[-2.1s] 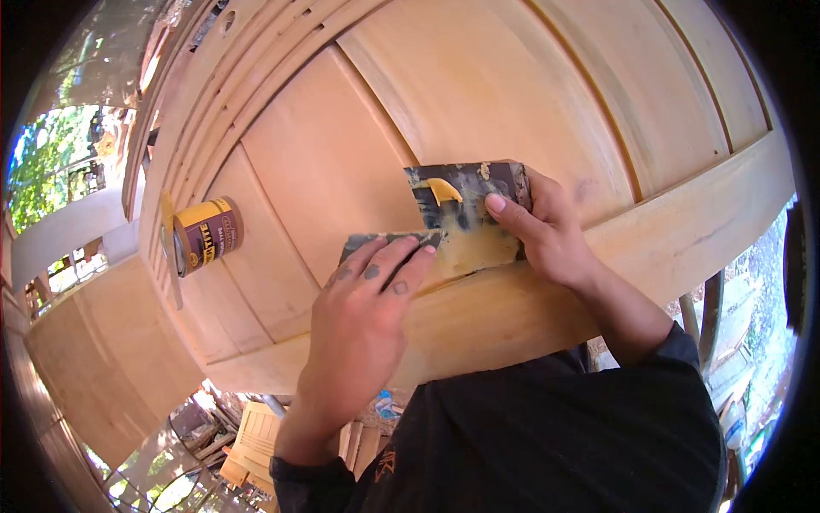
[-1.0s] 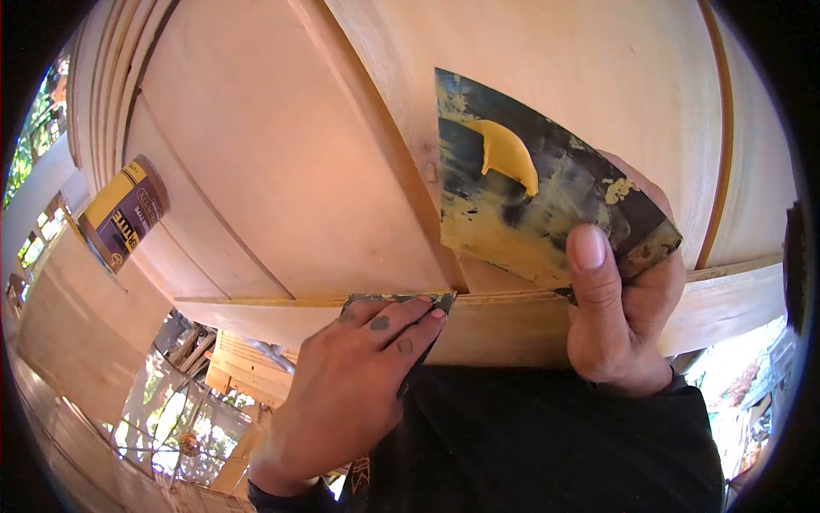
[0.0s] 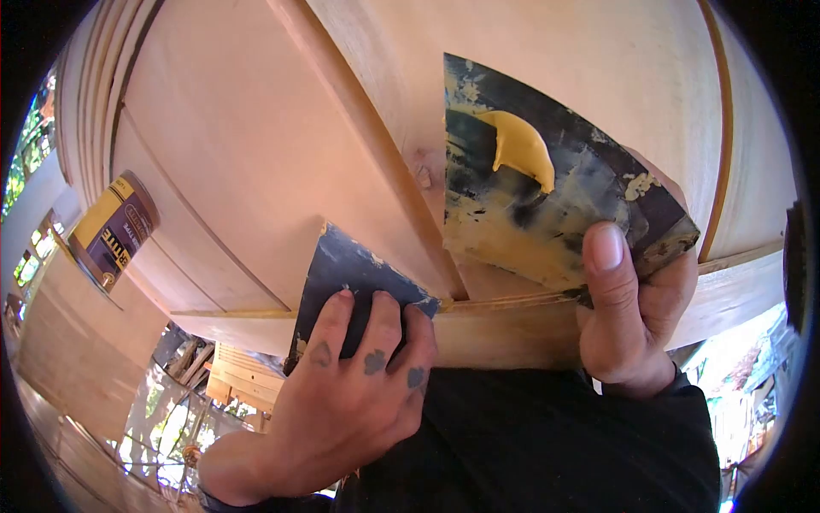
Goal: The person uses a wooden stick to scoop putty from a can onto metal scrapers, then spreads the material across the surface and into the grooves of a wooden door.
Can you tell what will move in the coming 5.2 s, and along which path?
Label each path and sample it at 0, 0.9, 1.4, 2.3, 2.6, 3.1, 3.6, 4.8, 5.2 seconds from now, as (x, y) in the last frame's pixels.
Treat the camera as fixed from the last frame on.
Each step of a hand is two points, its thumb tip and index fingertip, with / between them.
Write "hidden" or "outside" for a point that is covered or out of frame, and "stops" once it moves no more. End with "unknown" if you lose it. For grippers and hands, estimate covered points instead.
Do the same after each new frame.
small dark metal scraper: (355, 305) (224, 315) (283, 352) (236, 390) (460, 326) (498, 282) (504, 290) (318, 361) (253, 448)
wide putty-smeared metal scraper: (551, 186) (528, 203) (516, 248) (669, 309) (699, 267) (717, 261) (715, 265) (574, 435) (525, 490)
left hand: (405, 374)/(404, 332) (254, 354)/(259, 320) (288, 366)/(281, 352) (233, 412)/(199, 377) (445, 341)/(439, 294) (491, 295)/(488, 256) (497, 297)/(504, 270) (272, 389)/(266, 309) (225, 468)/(211, 428)
right hand: (606, 247)/(600, 147) (583, 243)/(585, 168) (581, 247)/(555, 189) (722, 350)/(729, 256) (739, 303)/(740, 249) (747, 296)/(753, 250) (750, 304)/(756, 254) (633, 446)/(632, 396) (581, 498)/(585, 464)

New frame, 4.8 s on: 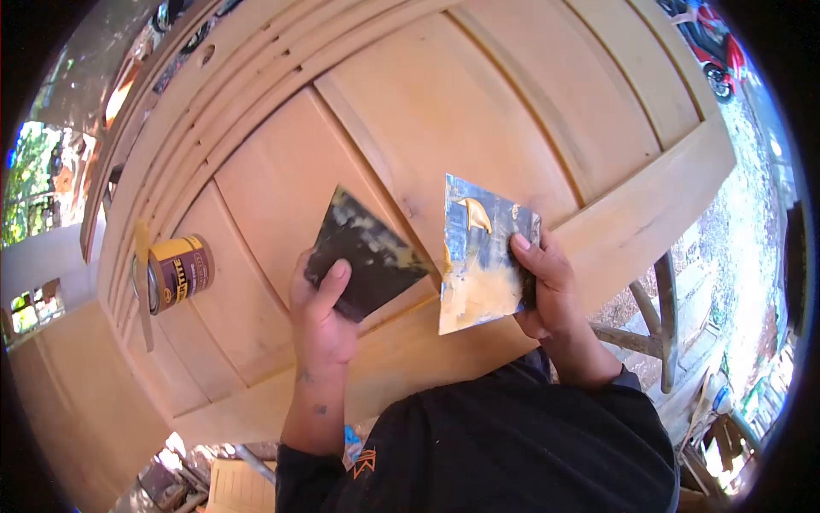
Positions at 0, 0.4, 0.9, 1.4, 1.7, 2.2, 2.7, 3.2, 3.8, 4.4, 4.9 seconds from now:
small dark metal scraper: (360, 254) (306, 329) (378, 406) (370, 400) (349, 400) (414, 329) (438, 314) (409, 330) (370, 310) (427, 332) (421, 290)
wide putty-smeared metal scraper: (487, 254) (498, 323) (505, 386) (483, 417) (521, 395) (553, 282) (547, 169) (568, 237) (583, 227) (610, 155) (633, 177)
left hand: (338, 263)/(338, 236) (276, 349)/(284, 305) (345, 421)/(364, 374) (348, 415)/(352, 376) (337, 414)/(329, 384) (395, 356)/(420, 318) (425, 327)/(451, 285) (409, 339)/(426, 312) (368, 323)/(398, 294) (419, 343)/(442, 320) (415, 304)/(427, 270)
right hand: (516, 236)/(495, 220) (537, 303)/(517, 280) (540, 375)/(524, 352) (518, 409)/(503, 383) (552, 389)/(537, 370) (575, 277)/(555, 261) (559, 158)/(540, 155) (596, 225)/(577, 211) (615, 220)/(601, 199) (639, 149)/(623, 133) (658, 166)/(642, 147)

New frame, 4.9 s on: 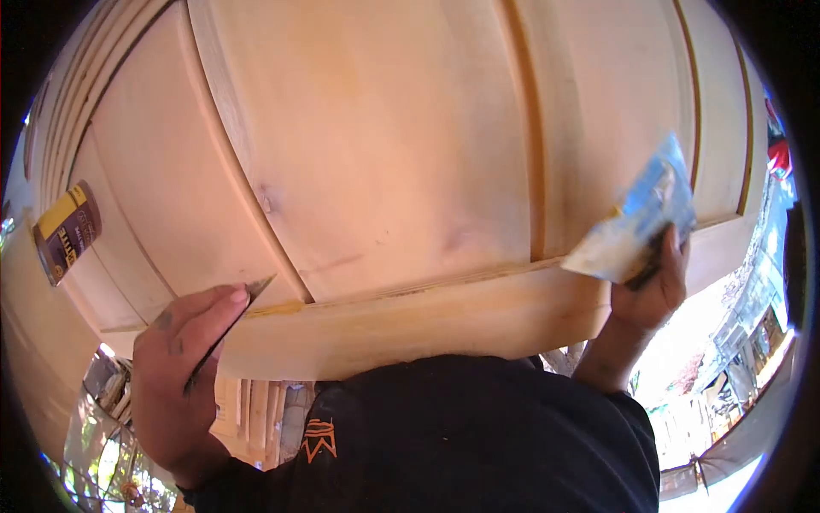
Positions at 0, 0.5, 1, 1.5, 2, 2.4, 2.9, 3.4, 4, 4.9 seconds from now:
small dark metal scraper: (231, 323) (242, 329) (256, 313) (283, 334) hidden hidden hidden (318, 474) outside outside
wide putty-smeared metal scraper: (637, 221) (712, 223) (730, 221) (744, 276) (766, 300) (751, 302) (690, 353) (540, 418) (523, 412) (636, 366)
left hand: (224, 339)/(241, 297) (243, 353)/(242, 321) (237, 347)/(245, 311) (260, 357)/(281, 319) (307, 371)/(332, 333) (248, 396)/(257, 363) unknown
right hand: (677, 236)/(671, 194) (720, 232)/(712, 169) (747, 203)/(728, 161) (758, 258)/(751, 211) (775, 289)/(778, 251) (756, 311)/(761, 264) unknown

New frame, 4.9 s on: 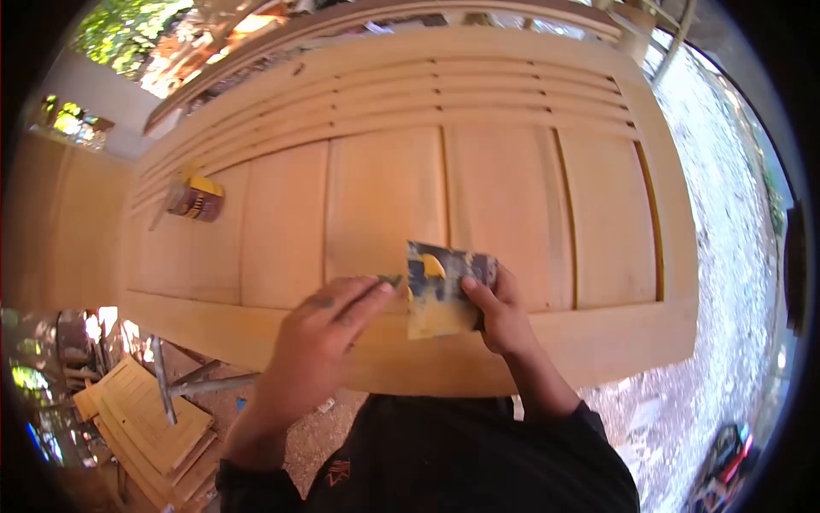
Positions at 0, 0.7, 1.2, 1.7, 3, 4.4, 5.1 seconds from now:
small dark metal scraper: (365, 295) (391, 299) (414, 303) (425, 301) (412, 294) (431, 276) (438, 271)
wide putty-smeared metal scraper: (448, 289) (456, 279) (479, 275) (600, 244) (634, 280) (617, 283) (606, 281)
left hand: (354, 331)/(388, 290) (372, 319)/(404, 279) (415, 333)/(443, 304) (420, 307)/(441, 284) (419, 311)/(433, 296) (414, 279)/(428, 269) (478, 265)/(479, 263)
right hand: (466, 279)/(460, 270) (472, 265)/(463, 259) (493, 265)/(486, 259) (619, 241)/(619, 231) (645, 271)/(645, 261) (622, 282)/(638, 266) (612, 276)/(633, 262)

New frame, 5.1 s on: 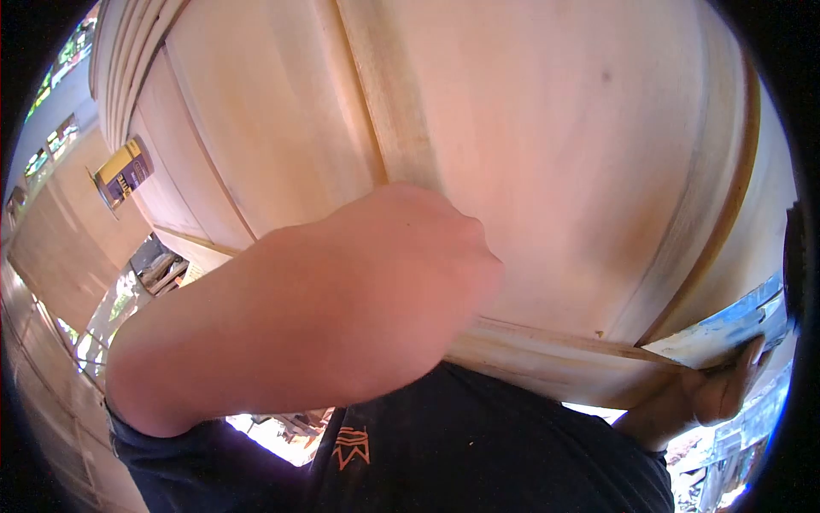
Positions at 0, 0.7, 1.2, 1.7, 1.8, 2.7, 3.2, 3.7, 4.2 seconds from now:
small dark metal scraper: (346, 300) (356, 296) (329, 313) (251, 289) (241, 282) (306, 389) (282, 326) (308, 307) (285, 282)
wide putty-smeared metal scraper: (720, 328) (717, 327) (727, 306) (726, 324) (725, 325) (486, 368) (481, 285) (485, 254) (490, 272)
left hand: (432, 306)/(441, 289) (310, 313)/(328, 290) (323, 345)/(345, 323) (257, 304)/(280, 284) (233, 292)/(251, 268) (335, 429)/(363, 429) (268, 352)/(290, 332) (316, 341)/(342, 318) (251, 318)/(280, 290)
right hand: (729, 349)/(767, 337) (735, 354)/(766, 339) (706, 330)/(766, 321) (708, 341)/(761, 330) (702, 342)/(760, 330) (513, 390)/(517, 332) (510, 308)/(529, 250) (521, 283)/(538, 220) (523, 297)/(529, 232)

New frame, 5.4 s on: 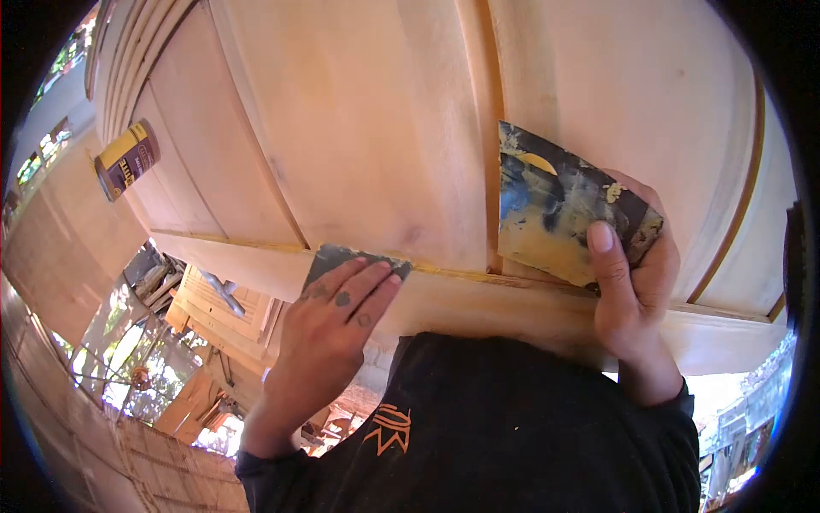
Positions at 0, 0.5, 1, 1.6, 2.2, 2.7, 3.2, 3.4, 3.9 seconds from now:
small dark metal scraper: (352, 276) (364, 286) (435, 248) (328, 236) (482, 270) (385, 276) (446, 255) (440, 254) (416, 254)
wide putty-smeared metal scraper: (570, 209) (607, 224) (648, 209) (631, 194) (601, 243) (654, 215) (660, 215) (663, 216) (648, 201)
left hand: (359, 312)/(395, 281) (349, 303)/(396, 279) (453, 330)/(478, 294) (351, 305)/(361, 278) (461, 313)/(517, 321) (395, 326)/(441, 293) (458, 336)/(473, 306) (453, 338)/(465, 310) (427, 331)/(451, 300)
right hand: (601, 222)/(593, 178) (641, 228)/(626, 182) (682, 226)/(668, 166) (670, 215)/(660, 166) (664, 232)/(633, 184) (712, 214)/(684, 178) (710, 213)/(684, 184) (711, 213)/(684, 183) (699, 210)/(682, 151)

